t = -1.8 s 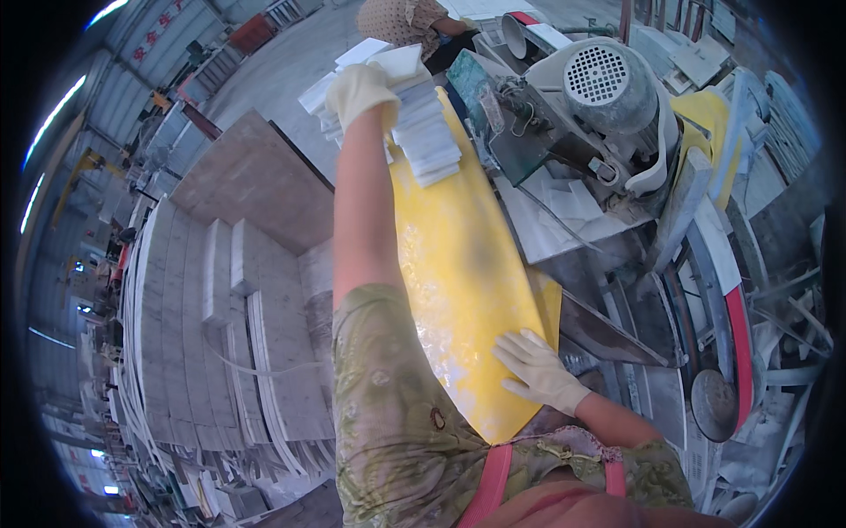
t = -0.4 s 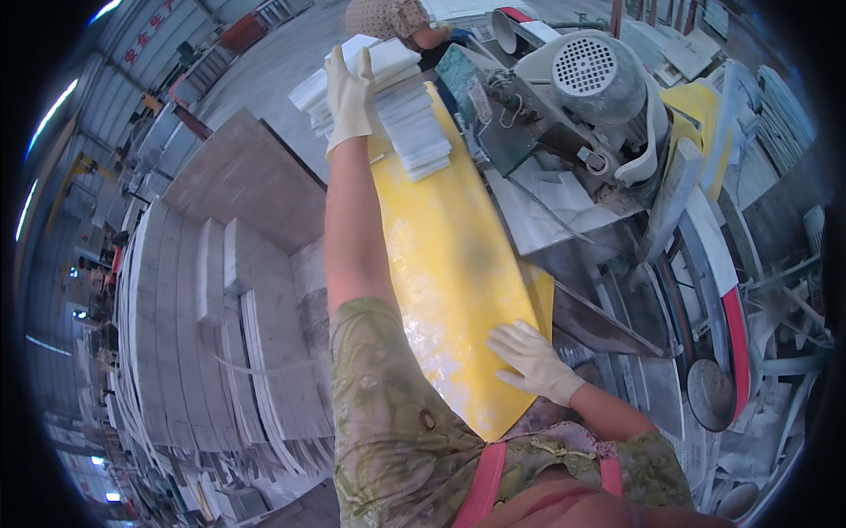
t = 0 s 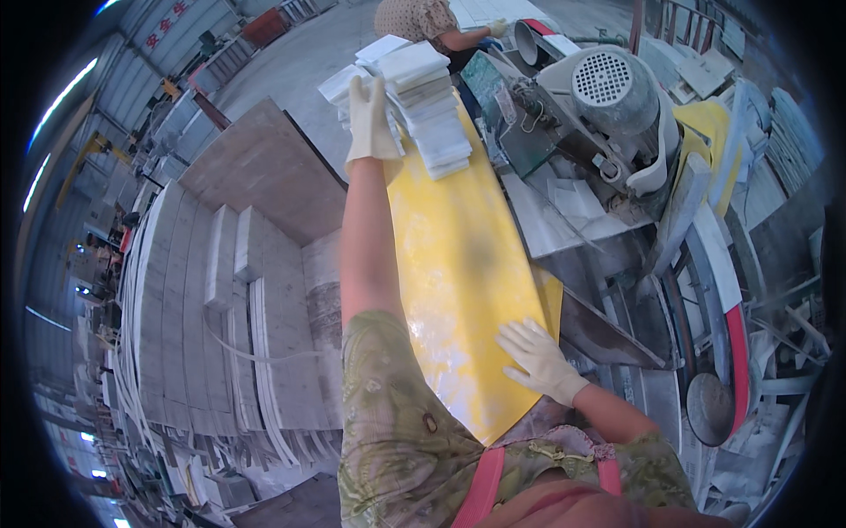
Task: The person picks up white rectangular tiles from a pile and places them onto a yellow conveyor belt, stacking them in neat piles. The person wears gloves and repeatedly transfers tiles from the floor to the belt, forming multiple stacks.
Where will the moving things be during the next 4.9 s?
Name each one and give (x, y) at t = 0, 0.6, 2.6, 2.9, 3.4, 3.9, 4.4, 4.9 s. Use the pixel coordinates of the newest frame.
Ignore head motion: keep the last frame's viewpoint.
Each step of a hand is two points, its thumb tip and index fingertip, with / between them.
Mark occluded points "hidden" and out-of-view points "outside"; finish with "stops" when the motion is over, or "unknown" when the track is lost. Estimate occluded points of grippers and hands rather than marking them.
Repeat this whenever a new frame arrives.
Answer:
left hand: (380, 79)/(359, 78) (489, 213)/(488, 195) (524, 340)/(516, 322) stops
right hand: (509, 371)/(502, 338) (509, 365)/(502, 336) (709, 355)/(707, 366) (710, 355)/(707, 359) (708, 354)/(705, 359) (708, 354)/(704, 360) (710, 354)/(705, 361) (710, 354)/(708, 351)

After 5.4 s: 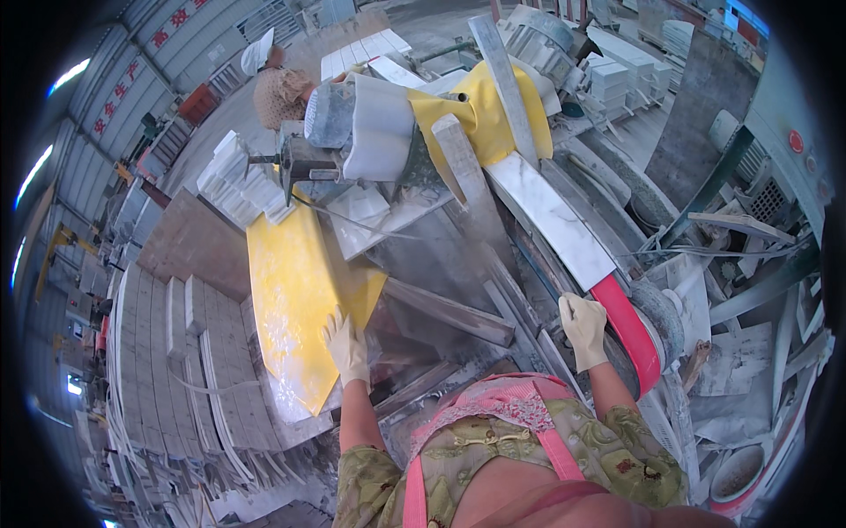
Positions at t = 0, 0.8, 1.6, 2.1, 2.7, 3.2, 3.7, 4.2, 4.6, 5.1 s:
bunch of white tiles: hidden hidden hidden hidden hidden hidden (347, 329) (317, 360) (314, 351) (309, 370)
left hand: (356, 328)/(348, 314) (355, 329)/(347, 314) (364, 321)/(357, 312) (366, 318)/(361, 311) (368, 315)/(363, 311) (377, 312)/(368, 307) (339, 345)/(341, 342) (326, 356)/(317, 361) (323, 355)/(315, 355) (323, 361)/(313, 365)
right hand: (564, 297)/(567, 303) (564, 298)/(567, 307) (578, 288)/(578, 284) (602, 281)/(600, 252) (583, 242)/(580, 220) (585, 234)/(584, 212) (344, 326)/(341, 321) (383, 343)/(362, 322) (538, 210)/(542, 186) (544, 242)/(551, 214)

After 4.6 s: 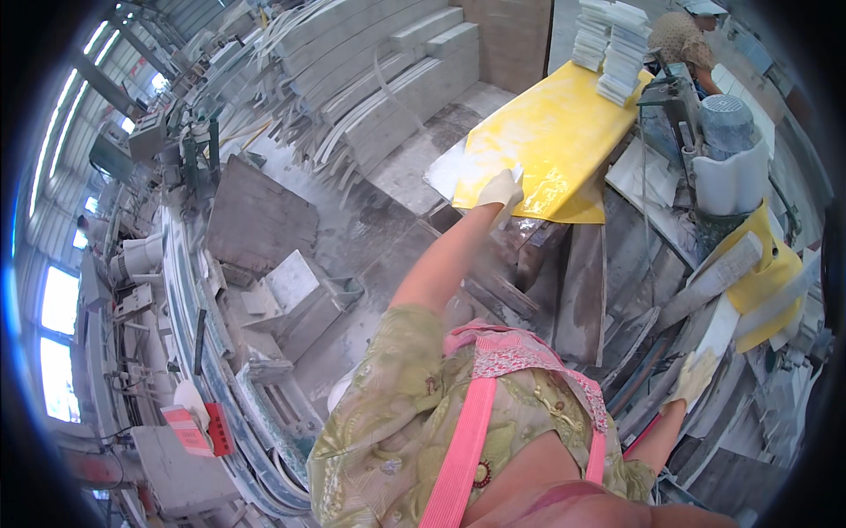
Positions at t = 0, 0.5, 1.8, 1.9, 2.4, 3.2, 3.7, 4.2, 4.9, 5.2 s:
bunch of white tiles: (513, 178) (487, 178) (492, 178) (491, 179) (501, 184) (496, 147) (508, 155) (500, 156) (491, 171) (492, 171)
white marble tiles: hidden hidden (694, 375) (694, 375) (707, 362) (523, 158) (514, 151) hidden hidden hidden
left hand: (515, 189)/(508, 180) (503, 189)/(492, 180) (500, 181)/(493, 171) (499, 181)/(492, 170) (506, 191)/(489, 184) (505, 147)/(492, 165) (519, 171)/(496, 153) (510, 165)/(490, 151) (506, 177)/(480, 159) (502, 179)/(480, 160)
right hand: (693, 353)/(712, 349) (671, 369)/(694, 367) (685, 384)/(702, 364) (684, 382)/(702, 357) (695, 367)/(713, 356) (505, 161)/(515, 174) (527, 154)/(532, 147) (518, 125)/(523, 128) (612, 15)/(611, 25) (610, 16)/(609, 24)

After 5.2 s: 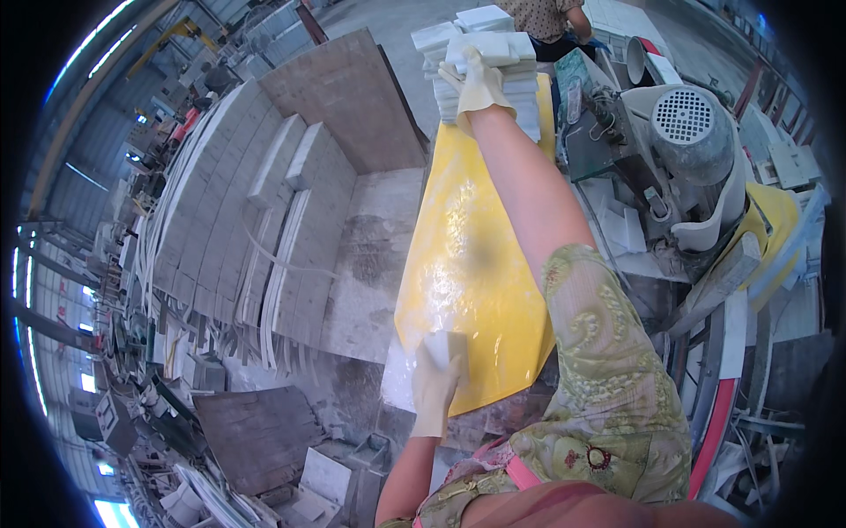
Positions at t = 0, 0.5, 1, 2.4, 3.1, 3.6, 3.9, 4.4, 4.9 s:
small stack of white tiles: (481, 49) (486, 33) (505, 34) (502, 38) (492, 40) (495, 37) (484, 38) (479, 43) (487, 38)
right hand: (468, 49)/(468, 58) (481, 28)/(470, 34) (479, 28)/(483, 26) (530, 60)/(502, 22) (499, 53)/(501, 37) (506, 52)/(512, 26) (495, 60)/(485, 31) (492, 55)/(484, 35) (502, 52)/(495, 29)

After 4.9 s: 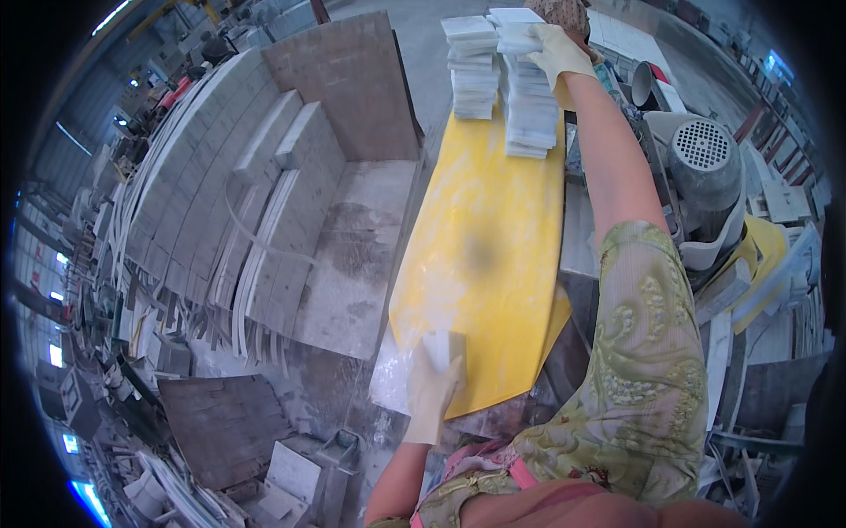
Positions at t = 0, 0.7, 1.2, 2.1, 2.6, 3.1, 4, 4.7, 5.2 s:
small stack of white tiles: (521, 38) (532, 38) (530, 36) (543, 45) stops
bunch of white tiles: (443, 350) (442, 352) (442, 348) (443, 348) (432, 337) (429, 332) (434, 339) (438, 330) (424, 322)
white marble tiles: hidden hidden hidden hidden (699, 435) (699, 435) (712, 387) (474, 342) hidden
left hand: (461, 359)/(417, 338) (458, 361)/(417, 342) (458, 359)/(418, 338) (457, 356)/(417, 336) (441, 337)/(409, 318) (438, 327)/(424, 307) (452, 338)/(421, 324) (457, 337)/(428, 334) (439, 320)/(402, 303)
right hand: (530, 55)/(528, 31) (545, 50)/(535, 30) (537, 53)/(533, 30) (468, 193)/(460, 177) (632, 442)/(625, 446) (678, 442)/(700, 421) (698, 393)/(711, 381) (463, 337)/(467, 317) (595, 356)/(588, 340)

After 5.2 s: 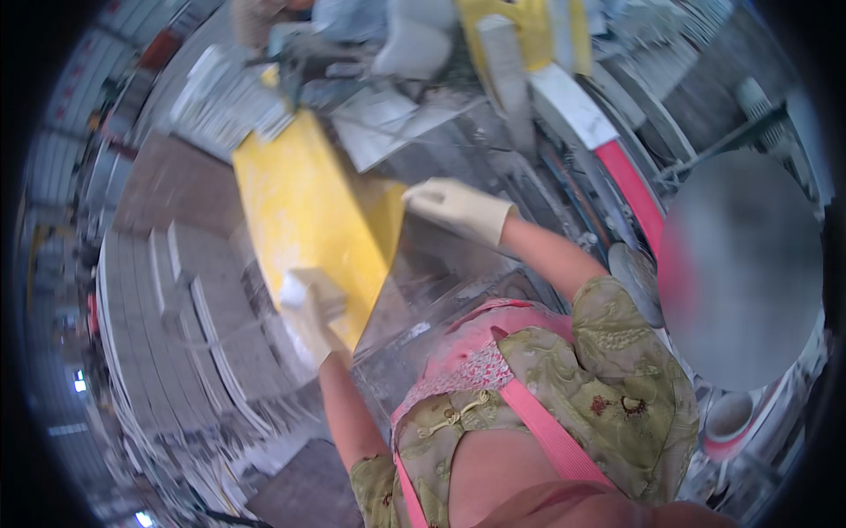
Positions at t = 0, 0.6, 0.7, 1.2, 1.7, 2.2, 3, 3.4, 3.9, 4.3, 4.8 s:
bunch of white tiles: (309, 293) (305, 287) (302, 287) (305, 283) (307, 282) (307, 293) (304, 293) (306, 295) (309, 289) (307, 280) (302, 276)
white marble tiles: hidden (554, 90) (554, 87) (598, 134) (615, 157) (613, 166) (599, 145) (593, 148) (560, 111) (337, 240) (323, 275)
left hand: (310, 282)/(290, 294) (318, 282)/(293, 298) (319, 281)/(293, 299) (318, 274)/(297, 289) (314, 271)/(301, 286) (307, 284)/(293, 288) (299, 287)/(283, 293) (305, 288)/(285, 295) (316, 279)/(296, 277) (312, 274)/(300, 293) (306, 261)/(311, 288)
right hand: (417, 204)/(413, 198) (545, 98)/(551, 78) (547, 101)/(551, 80) (596, 135)/(597, 109) (613, 211)/(621, 170) (634, 224)/(631, 183) (610, 170)/(594, 137) (601, 161)/(589, 124) (551, 122)/(564, 115) (332, 238)/(340, 235) (332, 308)/(320, 258)

